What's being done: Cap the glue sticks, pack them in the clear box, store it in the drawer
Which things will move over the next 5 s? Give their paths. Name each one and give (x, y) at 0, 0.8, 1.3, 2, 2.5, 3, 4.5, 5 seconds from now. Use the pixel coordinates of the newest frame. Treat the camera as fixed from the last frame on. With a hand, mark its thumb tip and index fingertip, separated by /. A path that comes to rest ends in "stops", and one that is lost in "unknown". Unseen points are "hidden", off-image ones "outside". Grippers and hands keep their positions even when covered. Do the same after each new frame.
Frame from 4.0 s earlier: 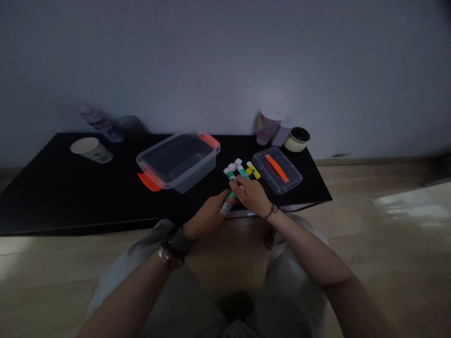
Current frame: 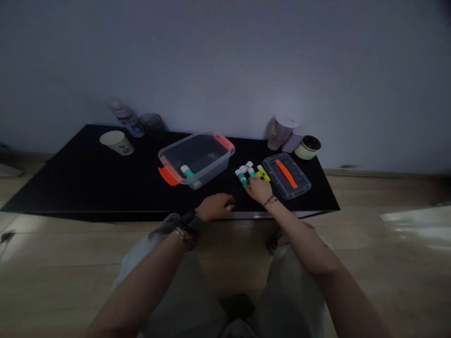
green glue stick: (242, 179) (227, 188) (223, 189) (227, 188) (233, 190) (234, 194) (238, 199) (239, 200)
white glue stick cap: (243, 169) (243, 169) (243, 169) (242, 168) (244, 176) (243, 184) hidden hidden
left hand: (232, 207)/(234, 204) (233, 187)/(229, 188) (230, 188)/(226, 189) (233, 187)/(229, 189) (237, 189)/(235, 193) (236, 191)/(235, 200) (245, 199)/(243, 202) (247, 199)/(246, 205)
right hand: (245, 186)/(250, 184) (239, 177)/(239, 178) (236, 177)/(234, 173) (241, 166)/(240, 167) (245, 180)/(244, 174) (245, 181)/(248, 185) (244, 184)/(246, 190) (242, 187)/(245, 192)

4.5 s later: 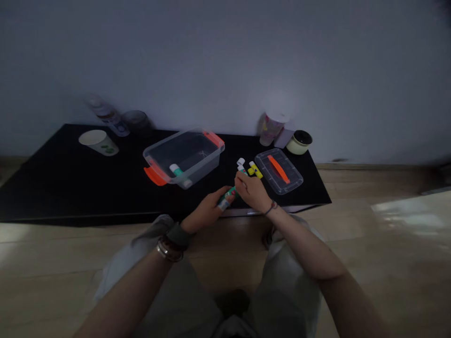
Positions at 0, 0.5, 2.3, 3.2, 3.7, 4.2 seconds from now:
green glue stick: (228, 197) (229, 198) (174, 145) (183, 165) (186, 173) (186, 173)
white glue stick cap: hidden hidden (155, 130) hidden hidden (180, 165)
left hand: (235, 197)/(234, 200) (237, 196)/(237, 202) (183, 141)/(154, 117) unknown
right hand: (235, 181)/(237, 188) (233, 185)/(236, 190) (225, 199)/(223, 188) (229, 200)/(230, 188) (235, 194)/(236, 185) (242, 180)/(246, 173)

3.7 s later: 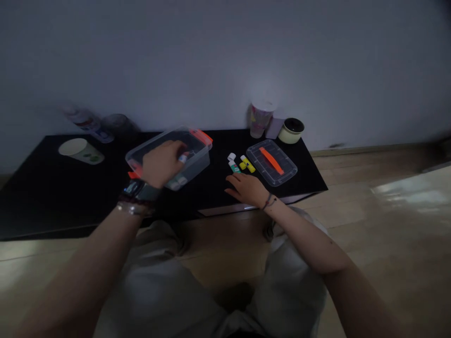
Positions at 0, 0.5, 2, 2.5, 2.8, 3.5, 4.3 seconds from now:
green glue stick: (235, 169) (234, 169) (207, 180) (205, 181) (206, 181) (215, 187) (216, 193)
white glue stick cap: (232, 157) (232, 157) (230, 158) (224, 167) (224, 162) (227, 175) (224, 181)
left hand: (188, 156)/(186, 151) (208, 192)/(210, 191) (212, 181)/(210, 181) (209, 181)/(210, 179) (209, 180)/(212, 180) (217, 185)/(221, 187) (220, 194)/(220, 191)
right hand: (225, 191)/(227, 181) (234, 176)/(237, 168) (232, 162)/(231, 151) (224, 169)/(224, 165) (220, 168)/(218, 162) (224, 171)/(225, 172) (220, 178)/(227, 184)

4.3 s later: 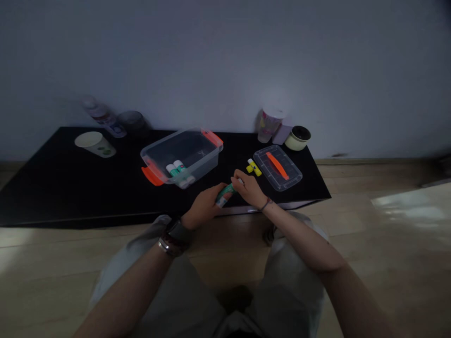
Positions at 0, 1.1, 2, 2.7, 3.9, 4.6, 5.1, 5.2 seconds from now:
green glue stick: (226, 193) (228, 188) (230, 188) (228, 187) (189, 152) (194, 161) hidden hidden
white glue stick cap: (235, 182) hidden hidden (235, 179) (187, 141) hidden hidden hidden
left hand: (230, 194)/(229, 192) (232, 189)/(229, 184) (231, 188)/(227, 187) (228, 189)/(224, 187) (195, 151)/(186, 138) (195, 164)/(189, 155) unknown
right hand: (231, 179)/(237, 185) (232, 172)/(239, 178) (233, 173)/(238, 180) (232, 176)/(234, 180) (243, 171)/(238, 178) (242, 170)/(241, 178) (256, 165)/(257, 166) (260, 165)/(260, 162)

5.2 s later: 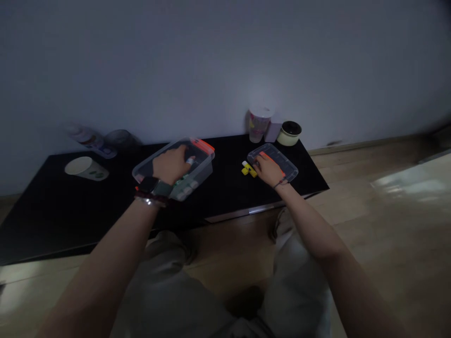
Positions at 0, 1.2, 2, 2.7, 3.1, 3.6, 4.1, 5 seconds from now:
yellow glue stick: (249, 169) (249, 169) (245, 170) (222, 191) (222, 196) (222, 201) (223, 195) (222, 204)
yellow glue stick cap: (245, 171) (225, 186) (209, 196) (208, 191) (212, 195) (213, 199) (215, 193) (227, 181)
left hand: (195, 161)/(188, 154) (224, 185)/(225, 190) (212, 195)/(212, 193) (209, 190)/(212, 190) (215, 193)/(216, 203) (215, 196)/(217, 204) (214, 191)/(218, 199) (216, 192)/(219, 203)
right hand: (254, 166)/(253, 163) (222, 191)/(224, 181) (244, 175)/(248, 170) (228, 196)/(225, 192) (223, 204)/(227, 195) (220, 208)/(226, 201) (221, 205)/(229, 196) (220, 206)/(229, 214)

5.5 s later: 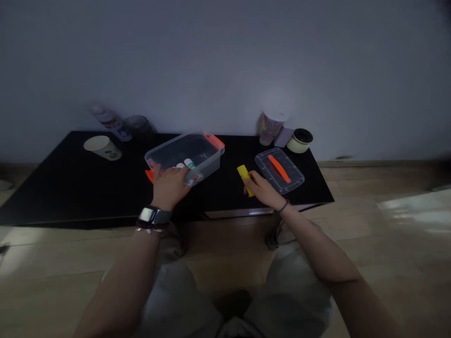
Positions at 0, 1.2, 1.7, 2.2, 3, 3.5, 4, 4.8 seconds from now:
clear box with orange latches: (185, 161) (233, 177) stops
clear lid with orange handle: (280, 169) (280, 169) (280, 169) (278, 169) (283, 161) (261, 147) (234, 172) (234, 172)
left hand: (191, 179)/(190, 173) (217, 197)/(223, 199) (220, 198)/(224, 198) (220, 192)/(223, 182) (205, 180)/(201, 170) (205, 177)/(203, 171) (193, 165)/(203, 172) (202, 171)/(203, 167)
right hand: (242, 180)/(244, 182) (248, 179)/(246, 173) (244, 161)/(241, 156) (278, 174)/(284, 169) (285, 166)/(289, 171) (266, 159)/(266, 152) (246, 176)/(243, 169) (241, 169)/(244, 154)

